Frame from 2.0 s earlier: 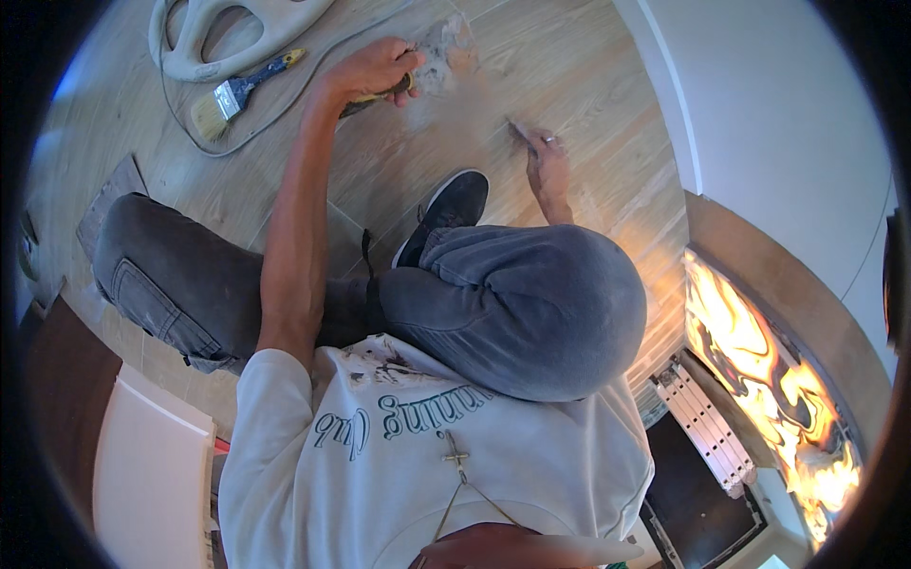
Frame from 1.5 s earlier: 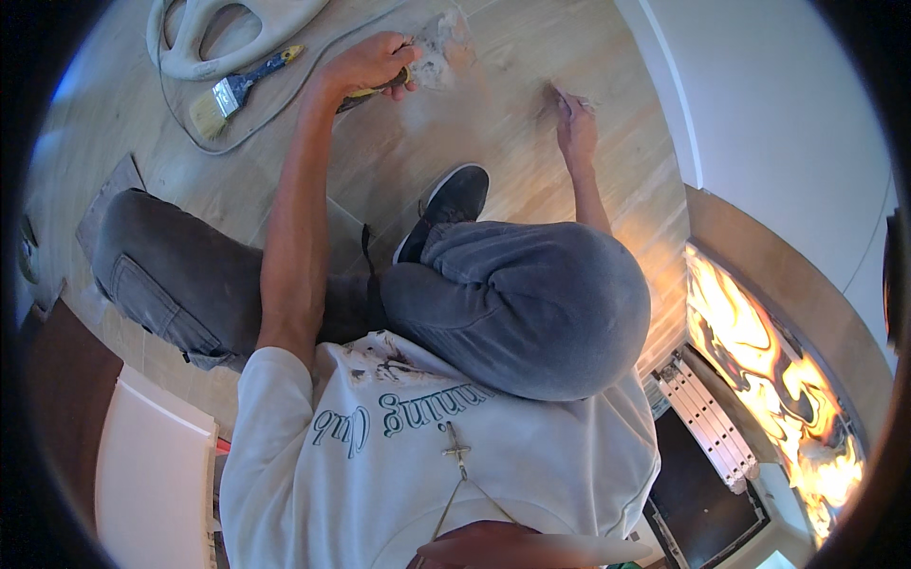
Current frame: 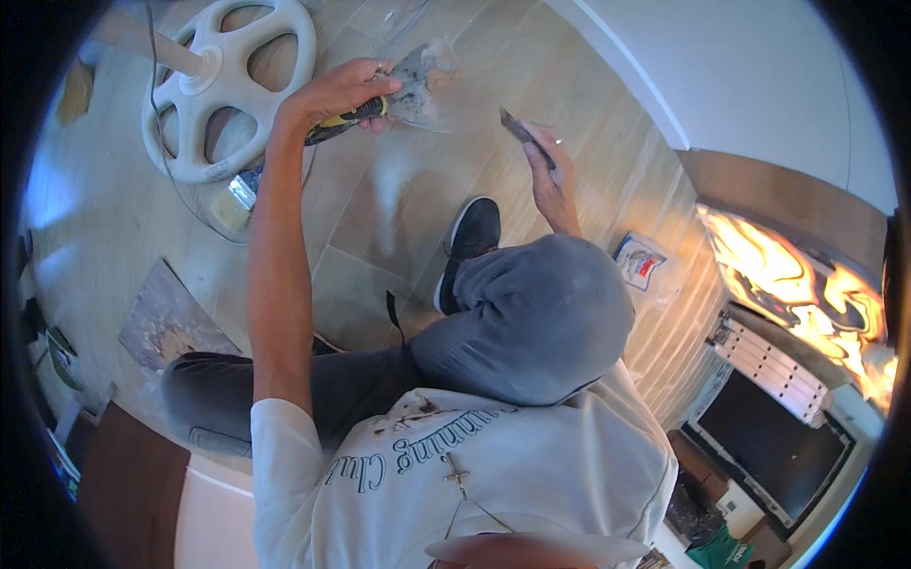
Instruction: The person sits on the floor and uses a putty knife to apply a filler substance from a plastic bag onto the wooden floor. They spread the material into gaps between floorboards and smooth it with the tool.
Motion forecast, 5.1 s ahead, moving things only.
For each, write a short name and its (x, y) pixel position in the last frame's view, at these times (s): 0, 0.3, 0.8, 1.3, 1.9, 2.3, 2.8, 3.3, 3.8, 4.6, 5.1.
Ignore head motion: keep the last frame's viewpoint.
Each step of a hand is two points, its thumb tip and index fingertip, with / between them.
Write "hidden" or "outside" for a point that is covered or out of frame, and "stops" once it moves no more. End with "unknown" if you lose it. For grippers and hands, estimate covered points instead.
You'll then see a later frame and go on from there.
wide putty knife with black and yellow handle: (390, 101) (410, 107) (351, 135) (345, 204) (346, 183) (329, 199) (321, 207) (263, 227) (287, 228) (274, 240) (303, 267)
small dark flat scraper: (522, 135) (511, 159) (478, 211) (440, 270) (475, 184) (497, 145) (490, 161) (520, 135) (479, 165) (464, 181) (378, 294)
left hand: (407, 85)/(402, 92) (427, 91)/(436, 84) (362, 128)/(375, 109) (348, 204)/(360, 177) (351, 175)/(351, 152) (331, 189)/(327, 170) (321, 197)/(319, 177) (262, 225)/(262, 203) (282, 224)/(283, 210) (269, 235)/(268, 209) (302, 252)/(308, 253)
right hand: (521, 151)/(515, 130) (495, 173)/(477, 162) (483, 212)/(486, 191) (459, 278)/(424, 256) (492, 196)/(479, 182) (504, 158)/(496, 140) (505, 176)/(498, 157) (523, 145)/(520, 130) (488, 184)/(478, 163) (472, 187)/(464, 173) (375, 299)/(361, 291)

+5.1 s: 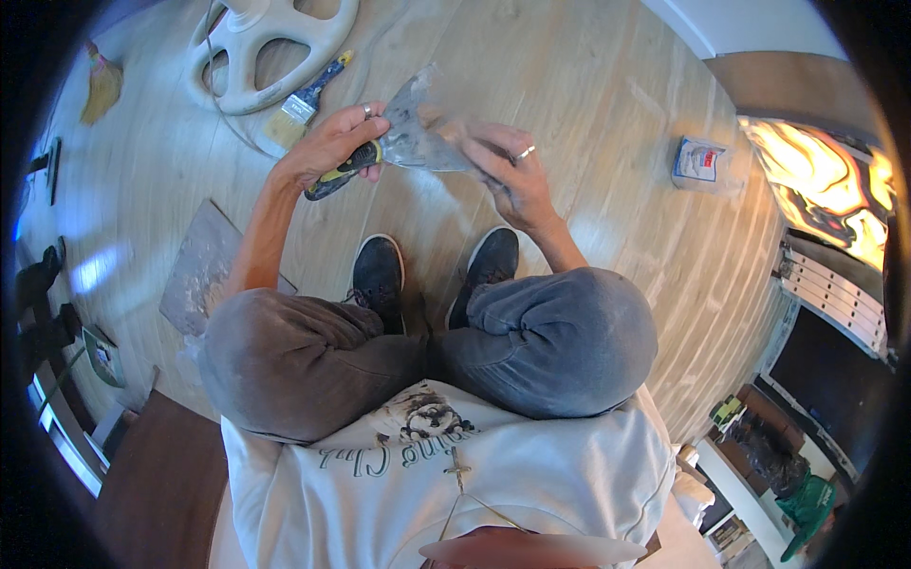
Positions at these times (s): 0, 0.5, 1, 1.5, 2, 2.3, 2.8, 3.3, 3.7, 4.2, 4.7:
small dark flat scraper: (481, 151) (509, 134) (543, 103) (534, 114) (544, 114) (548, 71) (535, 109) (550, 84) (523, 146) (491, 149) (502, 145)
left hand: (391, 121)/(393, 134) (392, 126)/(391, 113) (401, 124)/(395, 110) (390, 128)/(383, 116) (390, 126)/(381, 115) (385, 129)/(380, 117) (386, 127)/(385, 120) (383, 130)/(377, 119) (384, 127)/(379, 117) (392, 122)/(397, 112) (400, 121)/(396, 107)
right hand: (475, 166)/(464, 141) (528, 142)/(494, 128) (551, 109)/(540, 99) (545, 123)/(533, 105) (554, 117)/(546, 104) (554, 78)/(547, 67) (548, 125)/(538, 109) (555, 96)/(545, 82) (530, 152)/(520, 136) (488, 170)/(478, 153) (521, 145)/(488, 136)

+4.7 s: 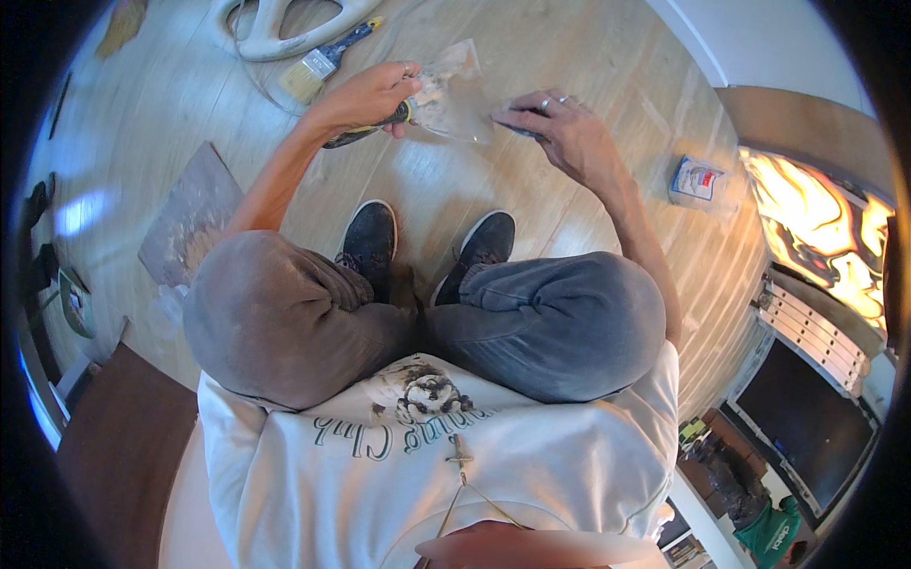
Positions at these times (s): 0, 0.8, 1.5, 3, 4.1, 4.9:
small dark flat scraper: (517, 125) (532, 139) (552, 102) (516, 140) (506, 126) (526, 147)
right hand: (535, 128)/(505, 115) (544, 145)/(530, 129) (561, 112)/(551, 95) (531, 158)/(514, 139) (512, 141)/(509, 113) (542, 150)/(518, 140)

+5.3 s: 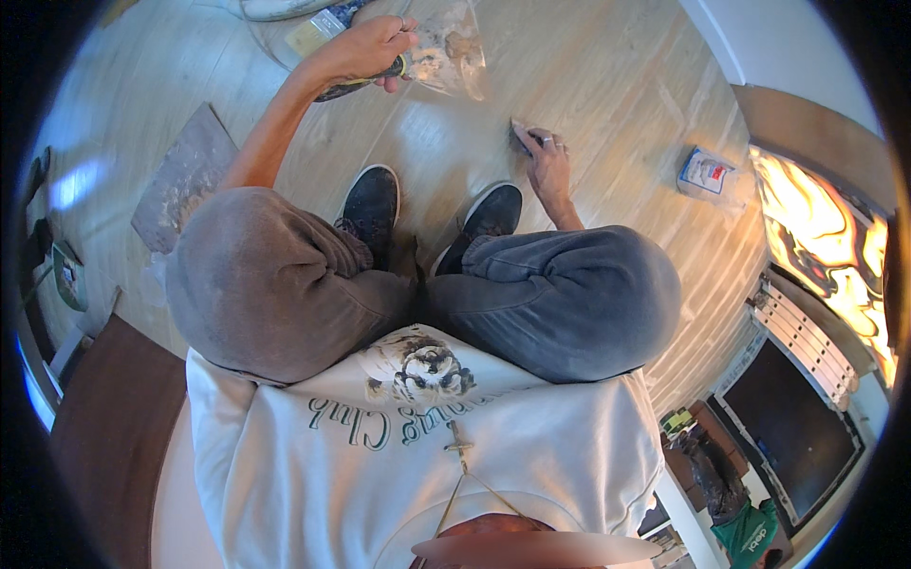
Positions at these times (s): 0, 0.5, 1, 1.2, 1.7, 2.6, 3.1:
wide putty knife with black and yellow handle: (410, 61) (406, 58) (405, 59) (407, 61) (410, 71) (253, 93) (339, 74)
small dark flat scraper: (521, 137) (519, 149) (531, 132) (531, 116) (551, 115) (522, 136) (544, 120)
left hand: (419, 37)/(415, 27) (416, 35)/(414, 26) (411, 34)/(406, 27) (421, 35)/(414, 23) (424, 45)/(419, 62) (246, 68)/(263, 71) (342, 48)/(352, 53)
right hand: (535, 150)/(519, 127) (535, 161)/(516, 142) (541, 143)/(524, 125) (540, 131)/(526, 111) (535, 127)/(538, 103) (529, 153)/(522, 119) (546, 139)/(539, 116)

